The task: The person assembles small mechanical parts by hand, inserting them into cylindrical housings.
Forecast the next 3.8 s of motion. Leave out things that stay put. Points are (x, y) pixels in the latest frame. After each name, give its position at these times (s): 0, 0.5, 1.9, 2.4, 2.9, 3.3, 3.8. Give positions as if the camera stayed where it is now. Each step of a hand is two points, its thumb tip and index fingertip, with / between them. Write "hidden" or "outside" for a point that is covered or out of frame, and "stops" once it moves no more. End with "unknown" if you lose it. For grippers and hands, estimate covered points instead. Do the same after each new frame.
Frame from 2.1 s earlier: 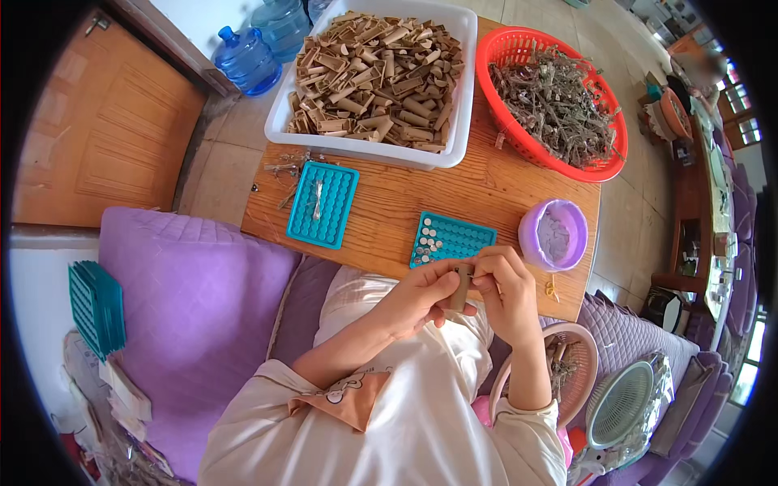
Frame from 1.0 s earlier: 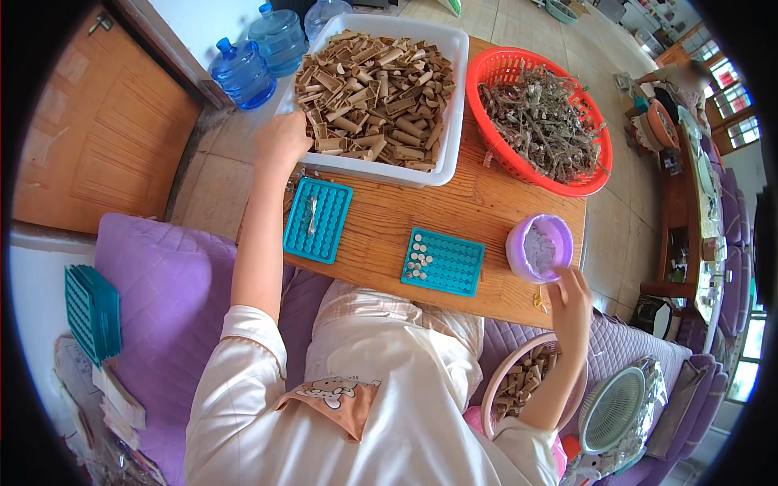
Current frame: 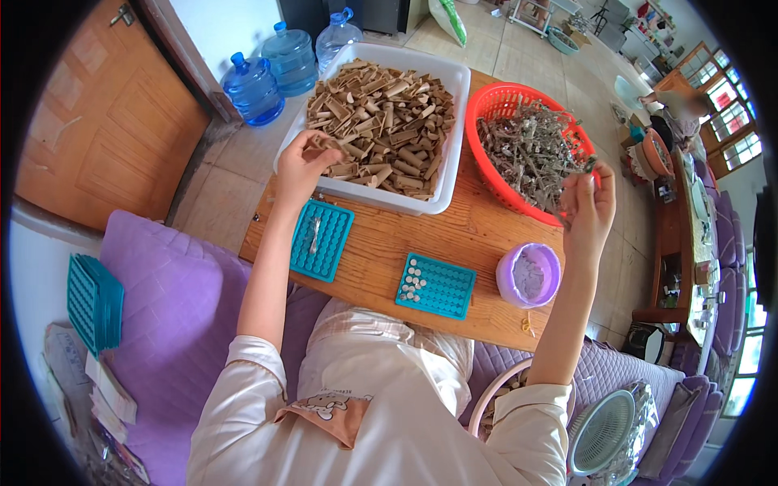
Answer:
brown half-cylinder housing shell: (323, 143) (328, 157) (436, 279) (436, 290) (430, 280) (424, 282) (415, 276)
small circuit module with wire bundle: (585, 170) (491, 242) (447, 283) (447, 296) (436, 286) (423, 280) (413, 272)
left hand: (341, 151)/(330, 141) (341, 158)/(336, 144) (439, 291)/(434, 253) (442, 313)/(439, 271) (437, 301)/(436, 260) (428, 288)/(432, 258) (411, 276)/(413, 247)
right hand: (586, 176)/(585, 161) (490, 251)/(489, 230) (451, 293)/(457, 286) (454, 303)/(458, 299) (446, 300)/(443, 290) (444, 302)/(445, 283) (436, 302)/(438, 273)

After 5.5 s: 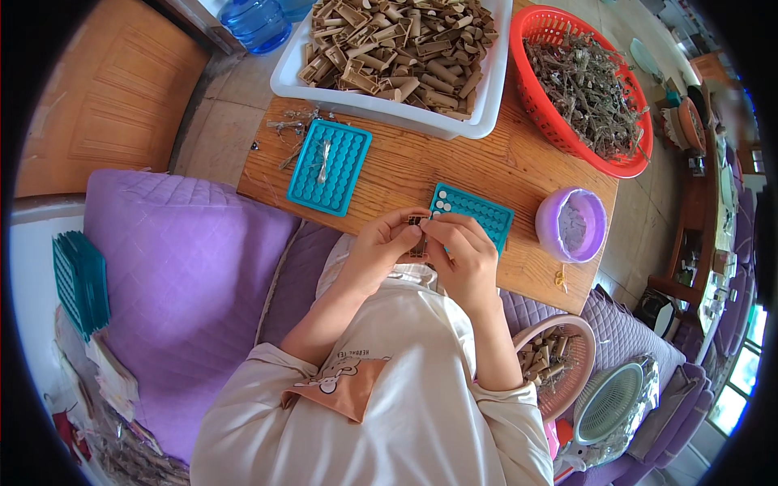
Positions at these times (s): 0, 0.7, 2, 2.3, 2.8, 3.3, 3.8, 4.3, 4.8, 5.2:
brown half-cylinder housing shell: (416, 237) (410, 232) (425, 239) (435, 241) (443, 245) (446, 261) (445, 265) (439, 255) (414, 253) (420, 255)
small circuit module with wire bundle: (416, 226) (411, 221) (425, 232) (435, 238) (443, 244) (447, 259) (447, 264) (439, 253) (414, 246) (421, 250)
silver button battery: hidden hidden hidden hidden hidden hidden hidden hidden (445, 217) (449, 244)
left hand: (419, 230)/(427, 212) (411, 221)/(424, 213) (425, 237)/(435, 223) (435, 247)/(443, 227) (442, 255)/(452, 230) (445, 273)/(460, 251) (441, 276)/(457, 254) (439, 263)/(452, 246) (415, 249)/(424, 236) (421, 258)/(430, 237)
right hand: (433, 238)/(432, 225) (421, 256)/(422, 233) (434, 257)/(438, 235) (434, 262)/(443, 246) (448, 260)/(455, 250) (457, 270)/(461, 264) (459, 272)/(466, 268) (457, 260)/(462, 249) (451, 225)/(454, 212) (455, 249)/(462, 235)

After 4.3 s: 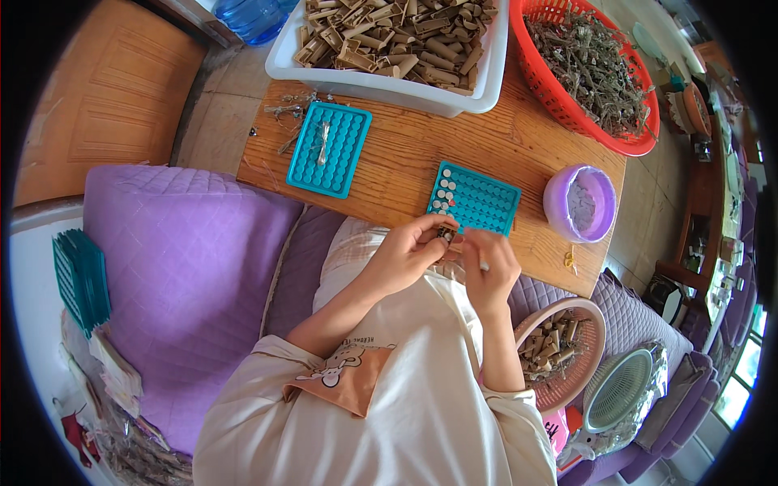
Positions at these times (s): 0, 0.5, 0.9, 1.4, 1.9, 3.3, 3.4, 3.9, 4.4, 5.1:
brown half-cylinder housing shell: (445, 236) (419, 234) (425, 236) (442, 245) (451, 253) (407, 237) (406, 236) (427, 246) (420, 252) (399, 217)
small circuit module with wire bundle: (445, 233) (419, 226) (426, 230) (442, 242) (451, 252) (409, 227) (408, 225) (427, 241) (420, 251) (399, 215)
silver button battery: hidden (451, 197) (456, 224) (451, 243) (459, 251) hidden hidden hidden hidden hidden
silver button battery: hidden hidden hidden hidden hidden (452, 213) (451, 215) (433, 243) hidden hidden
left hand: (445, 244)/(458, 226) (420, 230)/(429, 216) (427, 239)/(436, 217) (437, 255)/(447, 229) (448, 265)/(457, 240) (411, 232)/(423, 224) (411, 231)/(422, 221) (431, 251)/(442, 231) (423, 260)/(438, 243) (405, 226)/(411, 205)
right hand: (464, 241)/(468, 229) (457, 206)/(459, 192) (462, 228)/(469, 213) (455, 246)/(460, 242) (463, 258)/(469, 257) (457, 218)/(458, 210) (457, 219)/(458, 212) (442, 248)/(444, 244) (430, 215)/(423, 186) (365, 50)/(368, 42)

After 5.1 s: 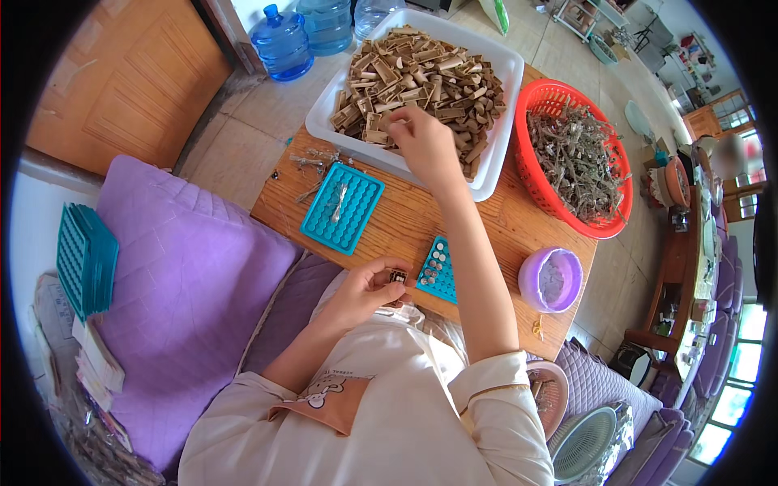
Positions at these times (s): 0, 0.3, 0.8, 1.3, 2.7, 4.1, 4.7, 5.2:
brown half-cylinder housing shell: (397, 278) (406, 265) (434, 259) (442, 263) (435, 280) (471, 315) (472, 318) (479, 316)
small circuit module with wire bundle: (397, 277) (406, 260) (435, 257) hidden hidden hidden hidden hidden
brown half-cylinder housing cover: (387, 122) (446, 190) (457, 265) (452, 265) (441, 283) (477, 317) (478, 321) (486, 317)
left hand: (401, 287)/(409, 269) (407, 263)/(414, 246) (429, 260)/(432, 231) (446, 278)/(448, 248) (427, 279)/(452, 279) (470, 292)/(486, 297) (478, 303)/(486, 297) (481, 328)/(475, 296)
right hand: (395, 129)/(397, 120) (450, 204)/(448, 185) (459, 280)/(464, 264) (447, 280)/(455, 269) (544, 267)/(546, 265) (499, 305)/(507, 303) (491, 310)/(496, 305) (476, 324)/(489, 303)

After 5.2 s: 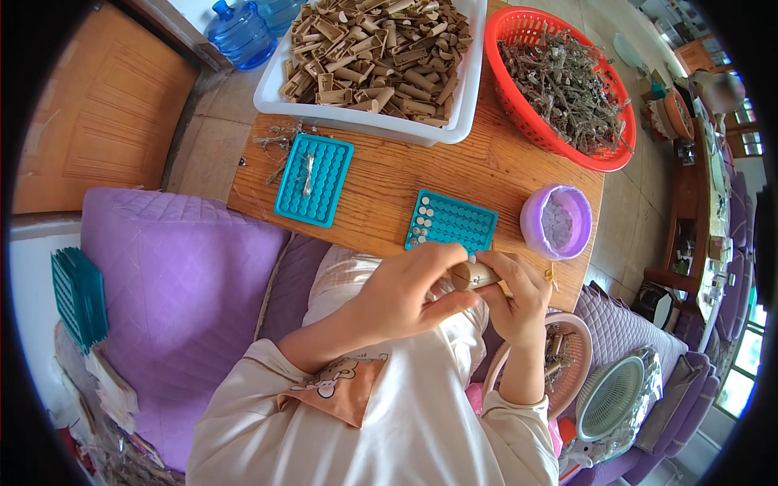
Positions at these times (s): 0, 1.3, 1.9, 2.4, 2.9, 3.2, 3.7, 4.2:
brown half-cylinder housing shell: hidden hidden (367, 66) (386, 163) (402, 205) (404, 216) hidden hidden
tangled bunch of wired circuit modules: hidden hidden hidden (602, 93) (649, 130) (618, 132) (596, 146) (525, 181)
left hand: (473, 291)/(461, 253) (305, 55)/(315, 42) (364, 63)/(359, 61) (370, 153)/(382, 130) (395, 183)/(423, 171) (400, 199)/(425, 187) (427, 201)/(449, 196) (530, 187)/(523, 175)
right hand: (470, 284)/(482, 259) (574, 324)/(574, 307) (601, 157)/(598, 147) (594, 92)/(598, 94) (668, 140)/(664, 131) (626, 122)/(620, 116) (607, 133)/(598, 127) (554, 176)/(542, 175)

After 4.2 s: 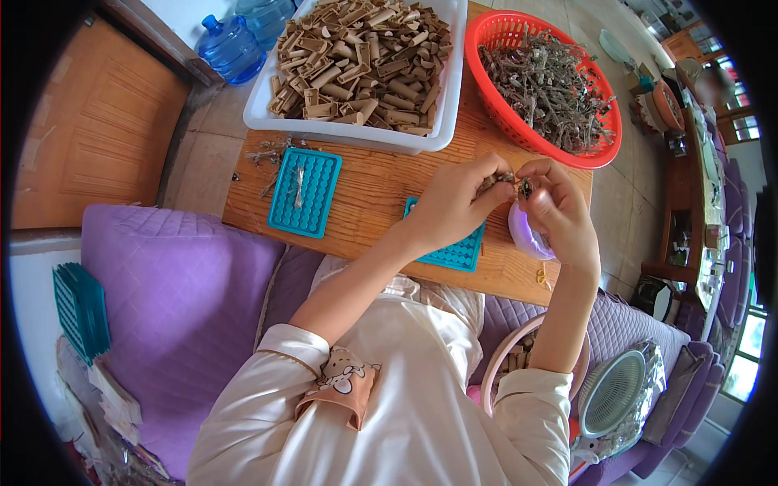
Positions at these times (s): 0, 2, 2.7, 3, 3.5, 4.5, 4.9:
tangled bunch of wired circuit modules: (508, 183) (471, 240) (475, 239) (468, 235) (462, 230) (473, 240) (474, 241)
small circuit module with wire: hidden (495, 239) (497, 238) (490, 243) (496, 237) (502, 245) (494, 258)
left hand: (514, 189)/(506, 177) (479, 235)/(475, 247) (483, 231)/(481, 245) (479, 232)/(481, 243) (482, 239)/(478, 241) (485, 240)/(486, 246) (488, 239)/(489, 248)
right hand: (537, 177)/(525, 176) (499, 238)/(502, 226) (492, 255)/(498, 248) (490, 256)/(502, 224) (499, 249)/(498, 228) (500, 248)/(511, 242) (491, 260)/(496, 249)

